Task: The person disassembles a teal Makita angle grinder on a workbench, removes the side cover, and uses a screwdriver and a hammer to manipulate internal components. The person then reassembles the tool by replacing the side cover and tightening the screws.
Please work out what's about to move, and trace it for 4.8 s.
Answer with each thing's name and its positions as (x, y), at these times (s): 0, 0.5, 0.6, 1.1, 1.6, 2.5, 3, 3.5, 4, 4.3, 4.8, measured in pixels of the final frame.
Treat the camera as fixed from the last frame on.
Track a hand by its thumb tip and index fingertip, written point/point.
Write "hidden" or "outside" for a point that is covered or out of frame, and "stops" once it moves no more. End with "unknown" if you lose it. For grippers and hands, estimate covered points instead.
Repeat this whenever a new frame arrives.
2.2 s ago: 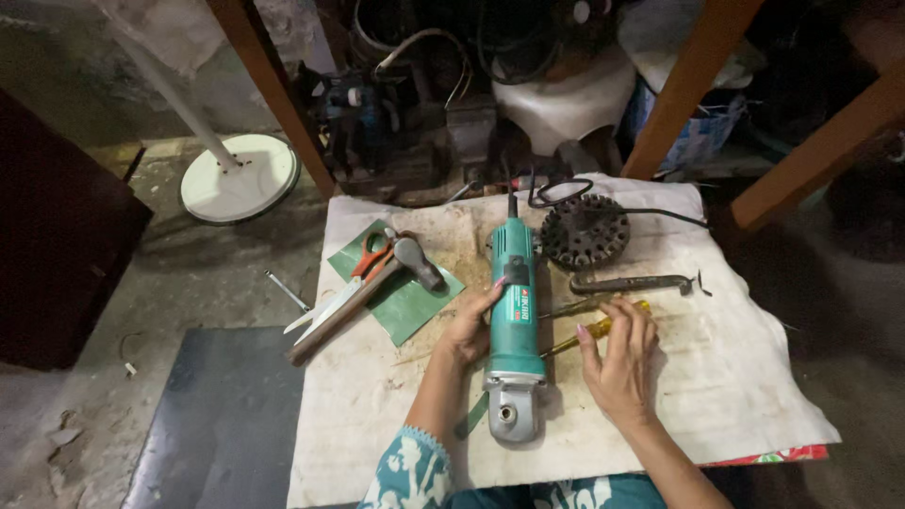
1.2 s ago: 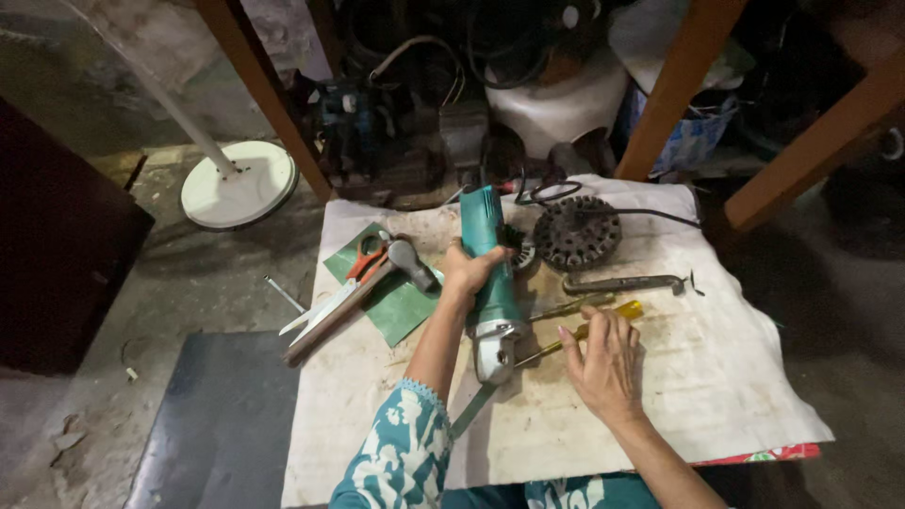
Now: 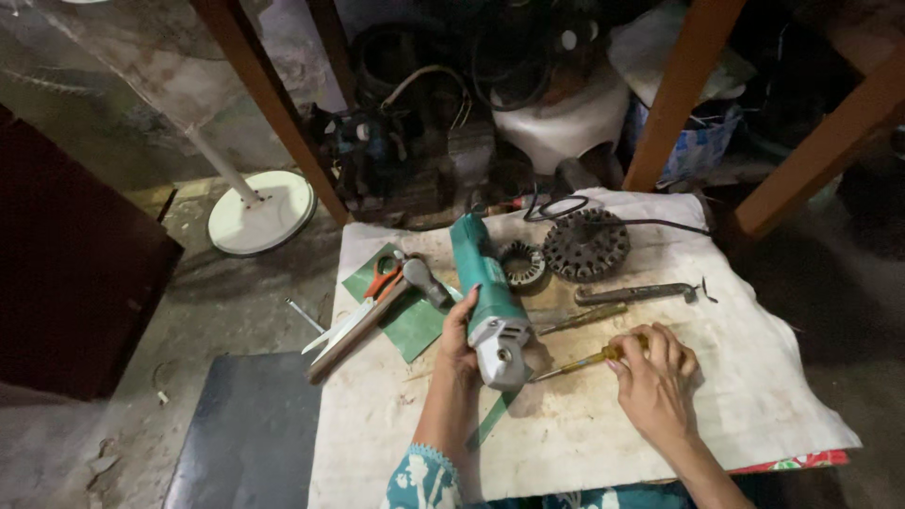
teal angle grinder: (489, 297) (478, 290) (472, 290) (486, 291) stops
long yellow screwdriver: (595, 358) (605, 361) (621, 353) (591, 364) (558, 382) (552, 388) (554, 388) (553, 388) (553, 381) (557, 383) (562, 379)
left hand: (474, 291)/(493, 287) (449, 284)/(494, 280) (440, 288)/(489, 283) (471, 287)/(491, 280) (474, 287)/(491, 281) (478, 286)/(497, 284) (479, 286)/(496, 283) (480, 286)/(495, 283) (484, 291)/(495, 282) (488, 289)/(499, 285) (492, 289)/(498, 285)
right hand: (614, 365)/(617, 345) (622, 366)/(629, 353) (636, 363)/(644, 353) (613, 410)/(617, 383) (581, 415)/(580, 393) (573, 423)/(572, 400) (575, 423)/(576, 401) (574, 422)/(574, 398) (580, 430)/(561, 386) (591, 439)/(562, 386) (587, 428)/(566, 381)

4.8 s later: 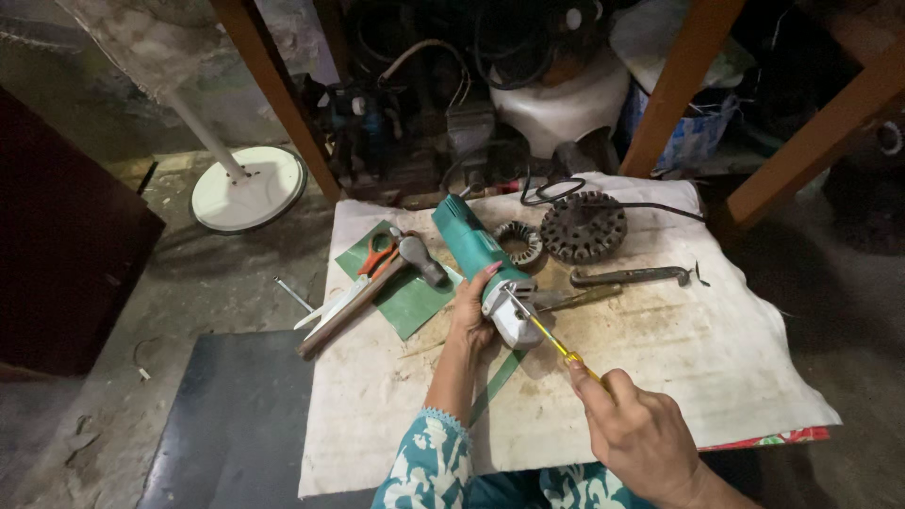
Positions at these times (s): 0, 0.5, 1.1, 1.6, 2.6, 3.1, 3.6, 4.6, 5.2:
teal angle grinder: (484, 267) (484, 266) (485, 266) (485, 267) (464, 276) (470, 272) (472, 270) (475, 269) (480, 267)
long yellow screwdriver: (567, 355) (567, 356) (573, 355) (590, 358) (585, 351) (576, 357) (569, 359) (571, 357) (590, 337)
left hand: (493, 267)/(500, 263) (491, 267)/(501, 261) (491, 267)/(502, 261) (478, 268)/(488, 261) (442, 277)/(485, 269) (456, 273)/(508, 270) (459, 271)/(507, 272) (470, 272)/(506, 274) (475, 273)/(487, 269)
right hand: (591, 403)/(571, 357) (578, 388)/(577, 373) (590, 374)/(587, 368) (607, 384)/(604, 367) (605, 388)/(609, 361) (607, 388)/(597, 372) (608, 388)/(586, 377) (609, 376)/(587, 372) (609, 363)/(597, 344)

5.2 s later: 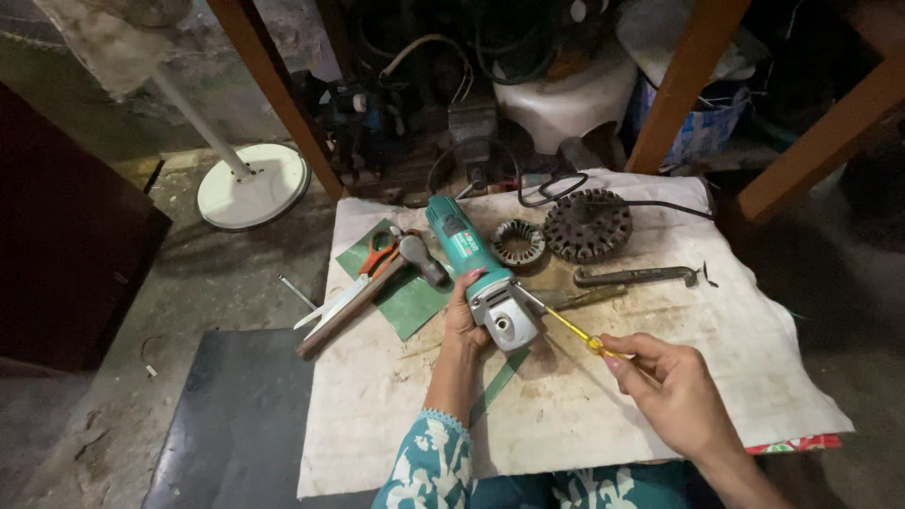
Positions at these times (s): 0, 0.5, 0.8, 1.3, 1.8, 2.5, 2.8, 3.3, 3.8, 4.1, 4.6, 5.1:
right hand: (607, 366)/(596, 346) (618, 368)/(598, 360) (610, 368)/(597, 359) (601, 370)/(596, 356) (600, 372)/(598, 346) (609, 385)/(601, 361) (603, 384)/(597, 360) (604, 383)/(601, 359) (601, 386)/(598, 360) (601, 385)/(598, 360) (618, 356)/(604, 339) (616, 362)/(603, 344)

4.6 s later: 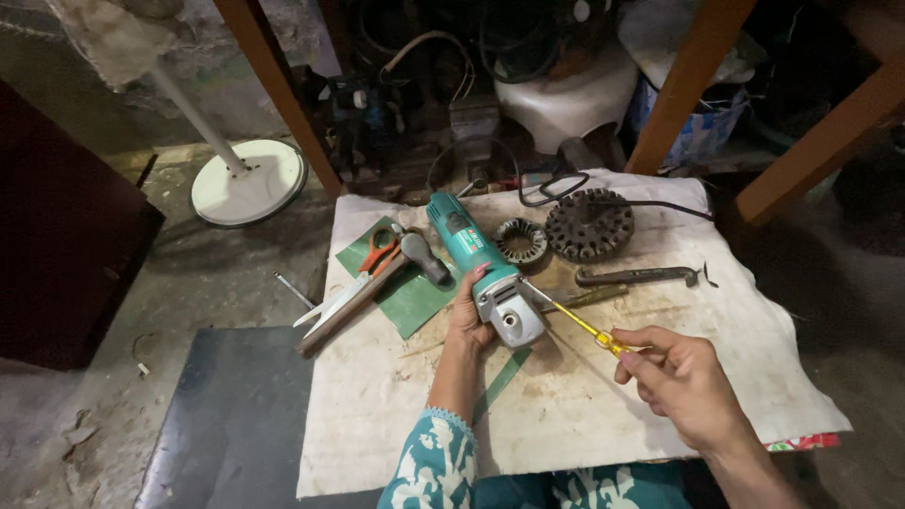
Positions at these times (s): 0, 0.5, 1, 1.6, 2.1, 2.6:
long yellow screwdriver: (598, 336) (598, 339) (602, 340) (629, 325) stops
small olive-handled screwdriver: (585, 297) (585, 297) (585, 297) (579, 302) (584, 311) (573, 317)
right hand: (625, 356)/(611, 338) (623, 361)/(610, 343) (633, 364)/(616, 343) (593, 309)/(585, 293) (606, 294)/(608, 291) (571, 321)/(571, 312)

